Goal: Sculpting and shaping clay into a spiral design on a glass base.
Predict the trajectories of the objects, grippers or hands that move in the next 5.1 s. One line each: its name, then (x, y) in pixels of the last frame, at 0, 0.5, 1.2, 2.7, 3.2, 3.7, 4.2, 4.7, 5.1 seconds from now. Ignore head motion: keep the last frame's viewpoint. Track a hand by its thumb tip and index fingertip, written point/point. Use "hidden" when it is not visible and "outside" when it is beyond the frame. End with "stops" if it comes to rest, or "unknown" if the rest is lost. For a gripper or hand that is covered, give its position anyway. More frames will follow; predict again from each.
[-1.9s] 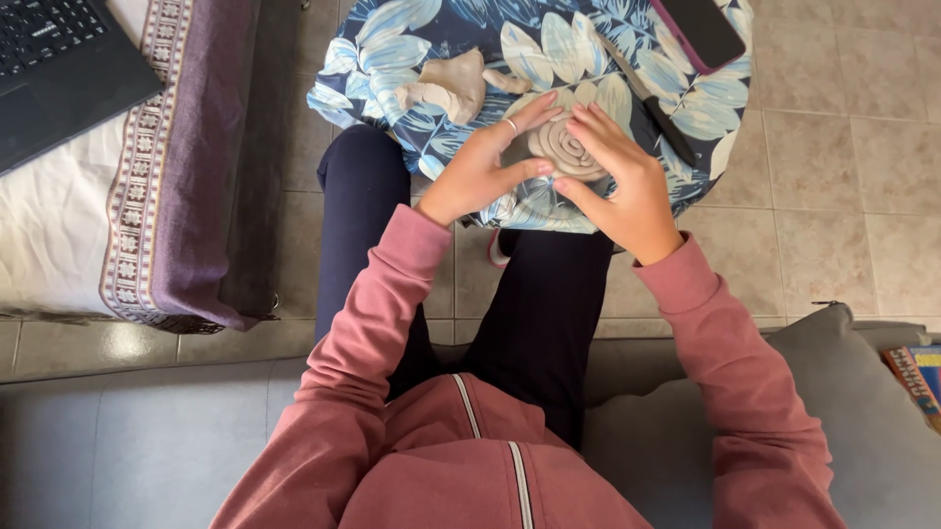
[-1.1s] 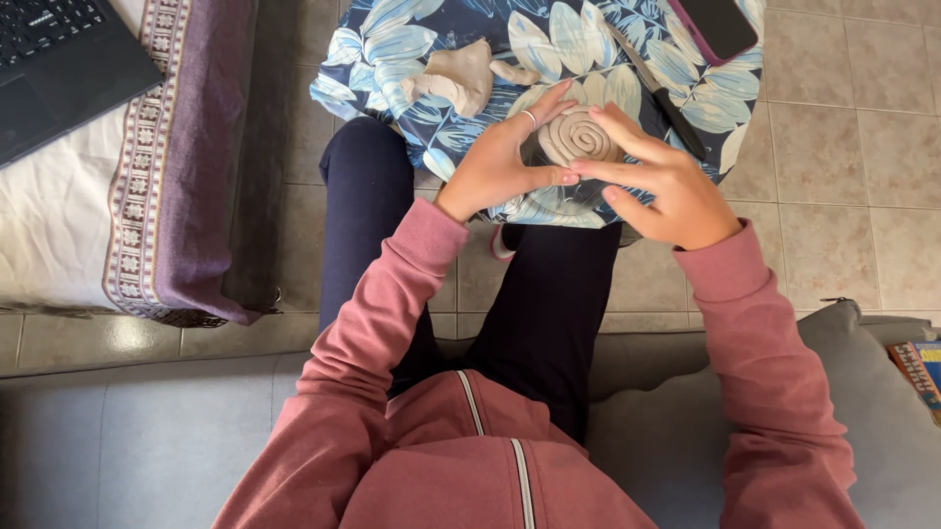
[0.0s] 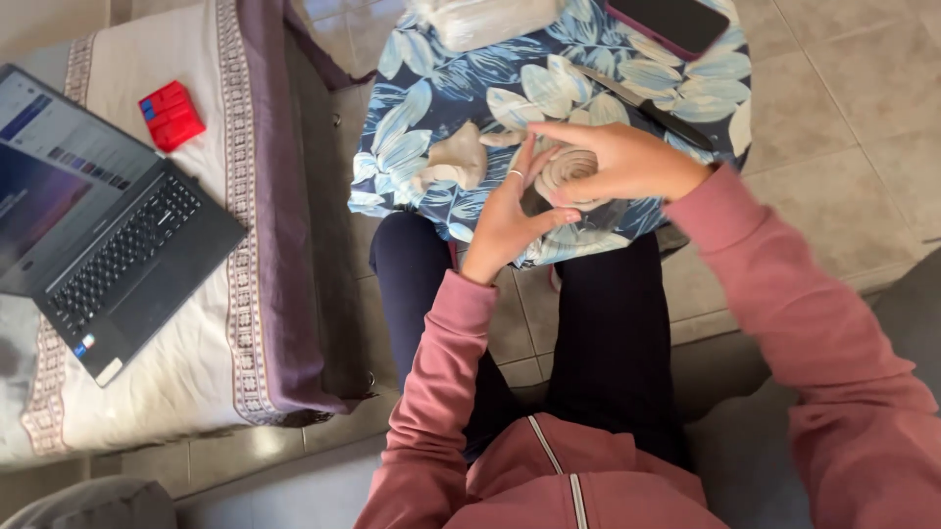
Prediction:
right hand: (551, 194)/(530, 121) (550, 162)/(542, 115) (559, 157)/(552, 110) (563, 165)/(558, 112) (579, 170)/(551, 115) (598, 157)/(567, 158) (624, 178)/(601, 176) (629, 190)/(595, 193) (592, 191)/(565, 175)

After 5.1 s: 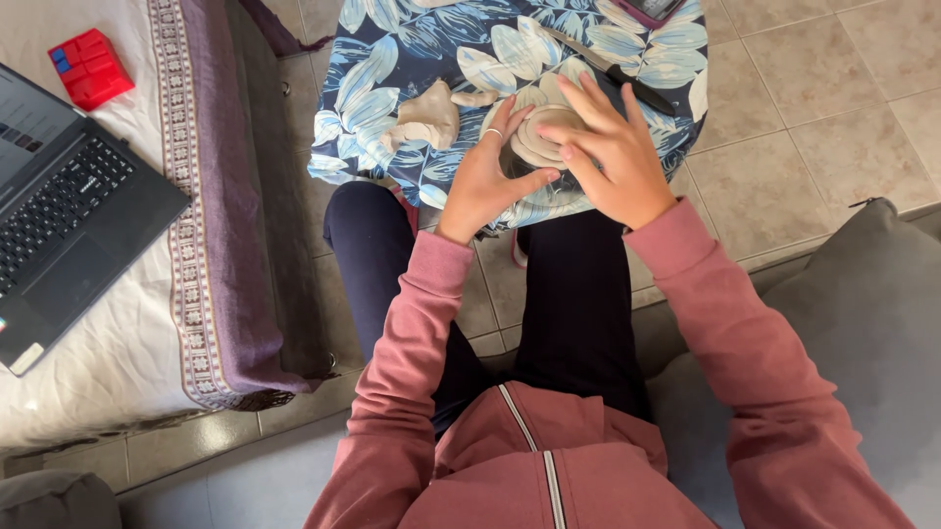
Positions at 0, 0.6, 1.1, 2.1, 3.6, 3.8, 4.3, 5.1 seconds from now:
coiled piece of pale clay: (545, 137) (545, 137) (545, 137) (555, 148) (557, 135) (551, 136) (550, 126) (546, 102)
left hand: (555, 179)/(511, 96) (563, 183)/(518, 102) (563, 191)/(520, 111) (559, 189)/(522, 115) (551, 154)/(537, 109) (555, 169)/(542, 113) (541, 162)/(535, 102) (526, 121)/(524, 72)
right hand: (565, 149)/(538, 134) (612, 140)/(579, 130) (589, 180)/(561, 161) (568, 159)/(579, 103) (572, 145)/(548, 102) (546, 154)/(546, 117) (542, 164)/(557, 127) (536, 111)/(553, 77)

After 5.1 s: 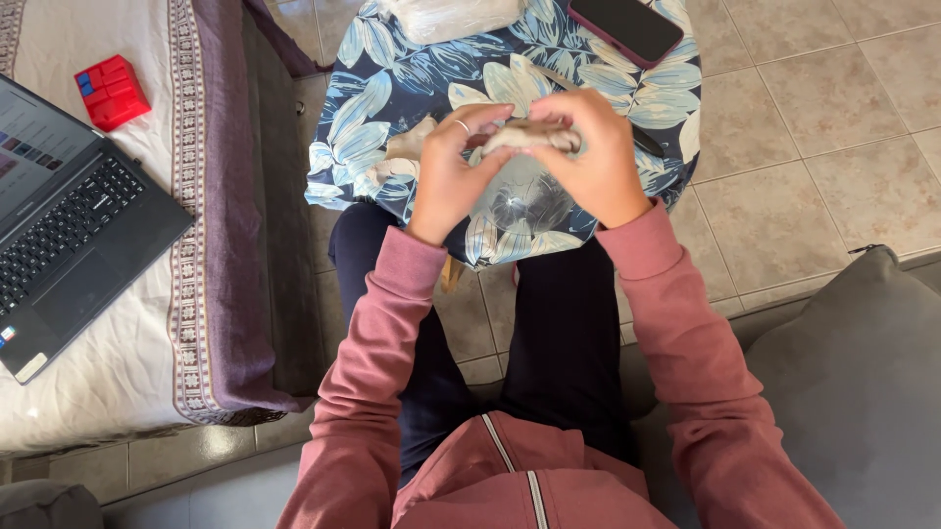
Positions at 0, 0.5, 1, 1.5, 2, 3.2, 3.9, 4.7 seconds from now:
coiled piece of pale clay: (526, 140) (452, 140) (350, 219) (423, 257) (478, 336) (402, 327) (527, 239) (476, 222)
left hand: (514, 153)/(510, 108) (396, 125)/(440, 99) (303, 182)/(329, 211) (374, 220)/(378, 170) (445, 331)/(418, 269) (397, 305)/(446, 323) (418, 268)/(474, 224) (439, 251)/(451, 208)
right hand: (522, 145)/(535, 115) (478, 141)/(455, 103) (478, 225)/(474, 182) (472, 256)/(472, 175) (491, 319)/(486, 336) (530, 291)/(481, 237) (548, 214)/(529, 194) (478, 176)/(488, 227)

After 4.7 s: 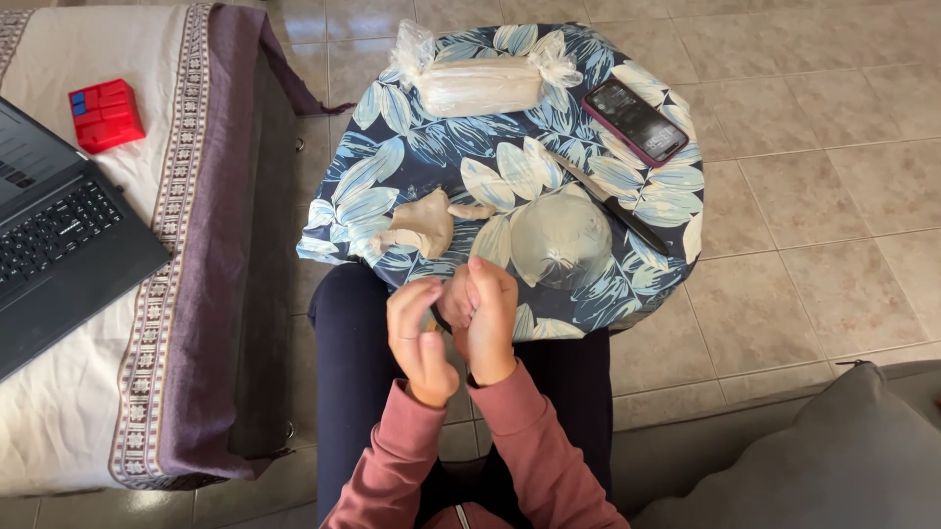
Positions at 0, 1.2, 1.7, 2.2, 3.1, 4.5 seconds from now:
coiled piece of pale clay: (468, 301) (458, 285) (434, 274) (447, 288) (428, 280) (558, 282)
left hand: (428, 333)/(444, 287) (470, 297)/(450, 266) (423, 288)/(423, 260) (452, 307)/(436, 271) (406, 293)/(415, 267) (481, 239)/(463, 223)
right hand: (474, 255)/(480, 307) (487, 250)/(458, 264) (485, 260)/(440, 248) (462, 267)/(441, 280) (425, 291)/(431, 283) (602, 284)/(529, 254)

